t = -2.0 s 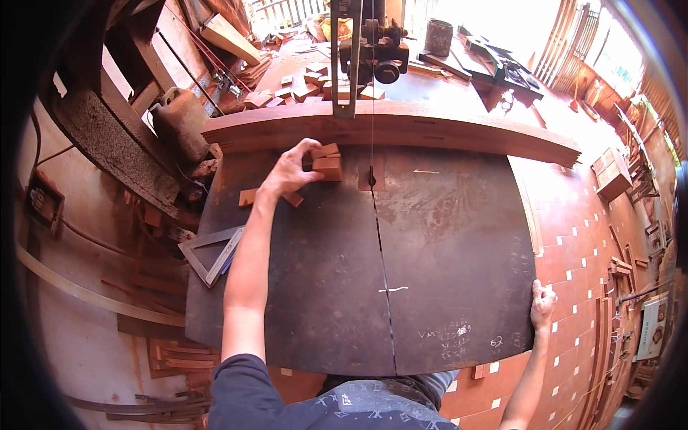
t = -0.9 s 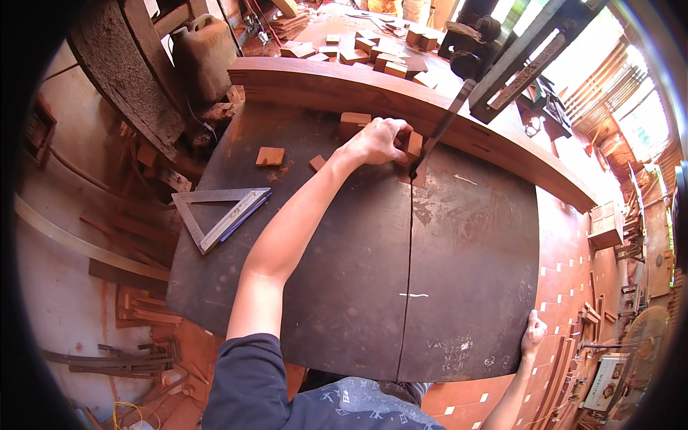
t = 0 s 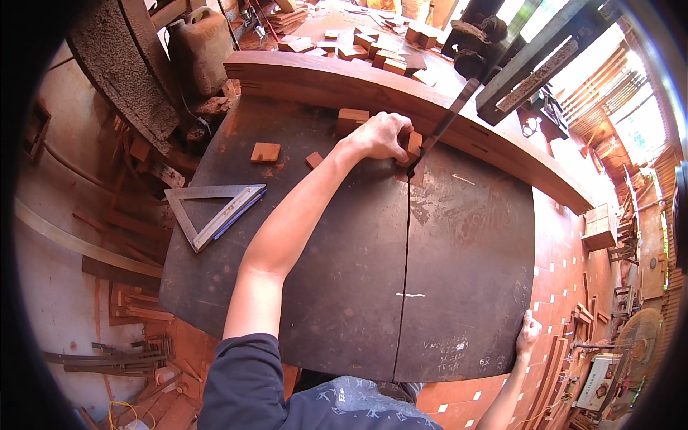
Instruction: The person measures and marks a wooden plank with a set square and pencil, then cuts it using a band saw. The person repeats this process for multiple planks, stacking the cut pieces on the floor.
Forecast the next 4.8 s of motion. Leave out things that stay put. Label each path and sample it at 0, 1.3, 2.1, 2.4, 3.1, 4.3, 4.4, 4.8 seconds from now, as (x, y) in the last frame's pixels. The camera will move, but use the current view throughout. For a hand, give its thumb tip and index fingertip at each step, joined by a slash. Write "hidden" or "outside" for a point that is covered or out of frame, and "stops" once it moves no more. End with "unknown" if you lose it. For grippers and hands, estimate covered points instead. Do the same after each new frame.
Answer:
long reddish wooden plank with slotted end: (417, 97) (417, 97) (413, 100) (412, 98) (456, 117) (467, 293) (482, 306) (382, 302)
small wooden offcut block: (413, 144) (361, 131) stops
left hand: (404, 159)/(408, 130) (350, 151)/(342, 125) (318, 274)/(313, 254) (319, 271)/(316, 254) (312, 266)/(313, 251) (360, 251)/(360, 227) (332, 252)/(331, 228) (243, 269)/(240, 252)
right hand: (529, 310)/(525, 329) (527, 305)/(523, 318) (454, 131)/(470, 111) (451, 130)/(471, 115) (487, 158)/(509, 150) (523, 353)/(549, 343) (520, 348)/(545, 333) (504, 308)/(529, 283)

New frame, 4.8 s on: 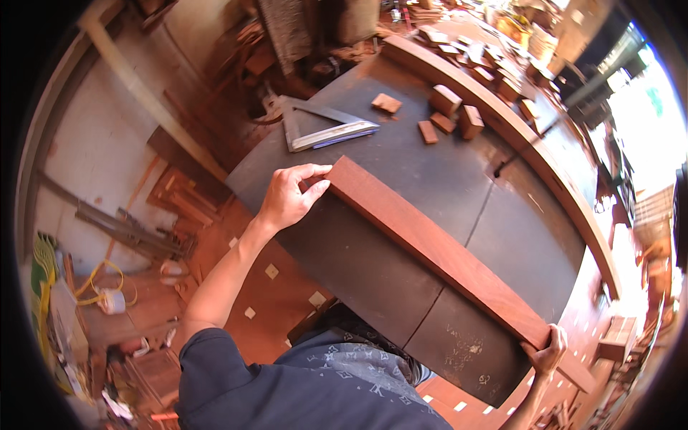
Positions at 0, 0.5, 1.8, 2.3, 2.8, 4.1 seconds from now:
long reddish wooden plank with slotted end: (443, 252) (417, 238) stops
metal triangular set square: (317, 125) (325, 123) (336, 144) (376, 154) (401, 144) (359, 204)
blue ballpoint pen: (344, 139) (344, 139) hidden (429, 166) (421, 152) (430, 160)
left hand: (326, 182)/(330, 168) (335, 144)/(333, 127) (356, 148)/(345, 142) (370, 157)/(363, 152) (401, 130)/(393, 94) (352, 199)/(358, 212)
right hand: (520, 342)/(550, 329) (510, 309)/(532, 290) (372, 139)/(365, 123) (414, 150)/(411, 141) (387, 149)/(395, 120) (413, 162)/(409, 155)

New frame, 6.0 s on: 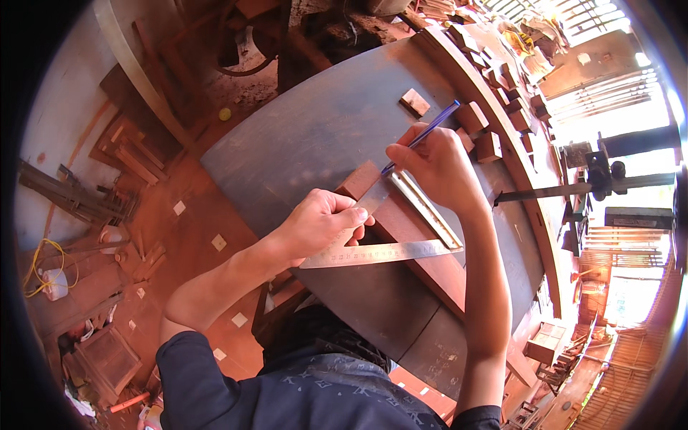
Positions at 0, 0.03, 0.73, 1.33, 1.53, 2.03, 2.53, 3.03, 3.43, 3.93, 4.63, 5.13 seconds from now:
long reddish wooden plank with slotted end: (443, 272) (443, 272) (443, 272) (440, 265) (438, 269) (441, 290) (432, 281) stops
metal triangular set square: (389, 226) (391, 226) (388, 223) (415, 245) (412, 250) (400, 246) (376, 237) (372, 235) (372, 232) (374, 232) (376, 238) (369, 186)
blue ballpoint pen: (421, 137) (422, 136) (457, 214) (481, 254) (483, 257) (472, 250) (447, 243) (443, 239) (443, 235) (456, 225) (388, 157) (471, 129)
left hand: (370, 212)/(370, 226) (369, 212)/(370, 226) (371, 205)/(373, 219) (344, 194)/(371, 168) (346, 192)/(358, 180) (343, 196)/(347, 173) (338, 214)/(332, 231) (356, 222)/(359, 232) (359, 220)/(364, 233) (360, 221)/(364, 236) (352, 219)/(356, 231) (340, 164)/(344, 185)
right hand: (391, 154)/(400, 156) (392, 154)/(400, 157) (426, 185)/(431, 174) (450, 240)/(456, 229) (448, 244)/(454, 234) (440, 236)/(445, 228) (416, 225)/(423, 214) (411, 221)/(418, 210) (411, 220)/(419, 206) (422, 201)/(424, 183) (364, 181)/(374, 177) (422, 122)/(419, 117)

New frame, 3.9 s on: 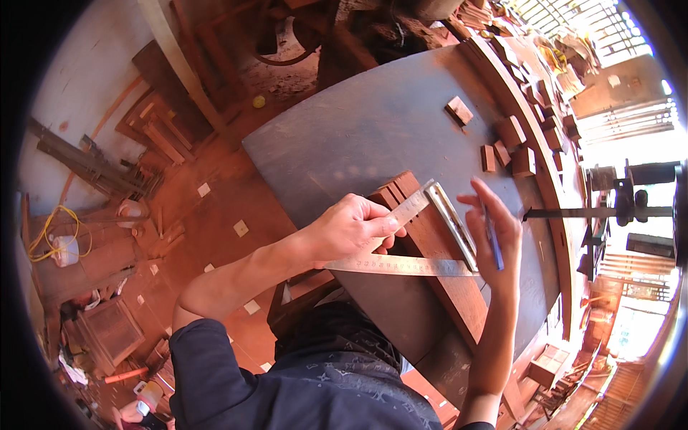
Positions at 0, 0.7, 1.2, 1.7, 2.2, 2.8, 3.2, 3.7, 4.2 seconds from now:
long reddish wooden plank with slotted end: (460, 288) (460, 288) (460, 288) (460, 288) (460, 288) (460, 288) (458, 301) (465, 315) (522, 294)
metal triangular set square: (411, 236) (411, 242) (410, 190) (377, 121) (383, 119) stops
blue ballpoint pen: (492, 236) (433, 163) (517, 145) (415, 154) (389, 150) (408, 149) stops
left hand: (398, 224)/(399, 239) (391, 221)/(392, 233) (386, 165)/(386, 186) (353, 118)/(344, 97) (364, 147)/(368, 127) (368, 159)/(372, 150) (355, 186)/(369, 176) (349, 173)/(347, 173) (480, 213)/(477, 209)
right hand: (461, 210)/(463, 193) (407, 185)/(416, 181) (472, 133)/(468, 127) (430, 172)/(433, 164) (417, 152)/(417, 149) (478, 289)/(489, 283) (491, 381)/(490, 392) (498, 368)/(492, 371) (545, 341)/(536, 337)

